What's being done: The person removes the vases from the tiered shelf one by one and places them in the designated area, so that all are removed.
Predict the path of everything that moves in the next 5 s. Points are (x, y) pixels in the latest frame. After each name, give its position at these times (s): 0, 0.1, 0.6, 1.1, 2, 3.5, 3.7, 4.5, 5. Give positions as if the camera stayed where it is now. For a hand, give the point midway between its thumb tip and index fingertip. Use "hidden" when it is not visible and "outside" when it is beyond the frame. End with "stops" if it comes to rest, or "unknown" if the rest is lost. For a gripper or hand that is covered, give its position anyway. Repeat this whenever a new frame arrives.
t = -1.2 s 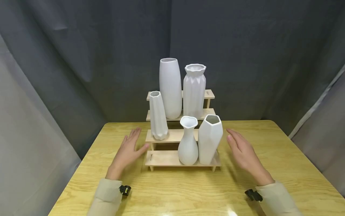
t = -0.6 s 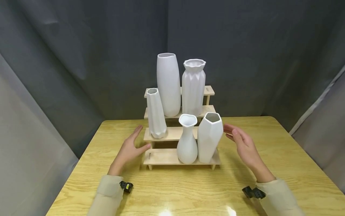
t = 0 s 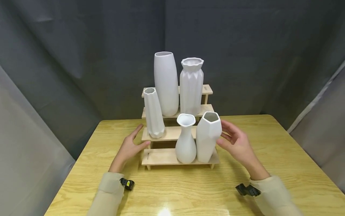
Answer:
white faceted vase with pentagonal mouth: (208, 137) (208, 137) (208, 137) (211, 137) (233, 135) (224, 113) (223, 111) (217, 107) (216, 108)
right hand: (221, 129) (219, 130) (215, 131) (218, 131) (240, 128) (231, 107) (229, 104) (223, 102) (221, 103)

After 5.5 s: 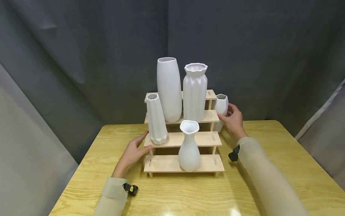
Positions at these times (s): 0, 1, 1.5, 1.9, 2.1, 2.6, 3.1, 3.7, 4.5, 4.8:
right hand: (226, 109) (232, 113) (233, 116) (232, 119) (232, 120) (228, 125) (223, 130) (213, 135) (202, 139) (199, 140)

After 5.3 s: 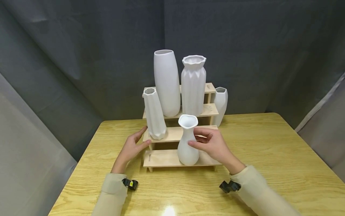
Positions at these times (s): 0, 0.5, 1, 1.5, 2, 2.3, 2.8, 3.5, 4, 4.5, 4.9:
white bulbous vase with flared neck: (188, 142) (189, 141) (195, 142) (207, 143) (218, 143) (224, 143) (233, 141) (241, 135) (241, 130) (239, 125) (239, 120)
right hand: (193, 136) (194, 135) (201, 135) (212, 137) (224, 136) (230, 135) (240, 133) (248, 128) (247, 123) (246, 118) (246, 114)

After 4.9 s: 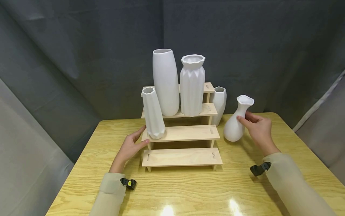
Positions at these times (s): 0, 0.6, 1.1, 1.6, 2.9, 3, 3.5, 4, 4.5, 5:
white bulbous vase with flared neck: (238, 120) (236, 114) (234, 112) (232, 110) stops
right hand: (244, 113) (242, 108) (239, 106) (238, 104) (239, 105) (240, 105) (242, 106) (241, 108) (236, 111) (229, 113)

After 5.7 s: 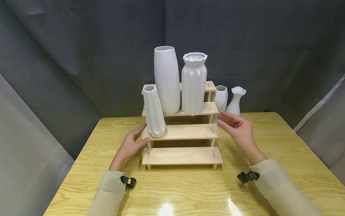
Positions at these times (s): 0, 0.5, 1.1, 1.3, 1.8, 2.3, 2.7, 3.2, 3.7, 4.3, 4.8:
right hand: (223, 117) (217, 120) (210, 121) (208, 122) (202, 123) (194, 123) (187, 123) (181, 122) (175, 122) (170, 122) (167, 121)

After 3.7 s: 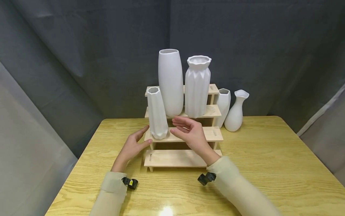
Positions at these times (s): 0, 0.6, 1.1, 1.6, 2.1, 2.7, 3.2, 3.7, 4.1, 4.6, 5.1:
slim white tapered ribbed vase: (157, 113) (157, 113) (157, 113) (157, 113) (157, 114) (160, 115) (165, 117) (171, 119) (177, 122) (186, 123) (194, 123)
right hand: (178, 124) (173, 124) (169, 123) (166, 122) (165, 121) (168, 123) (173, 125) (178, 127) (184, 130) (193, 132) (200, 132)

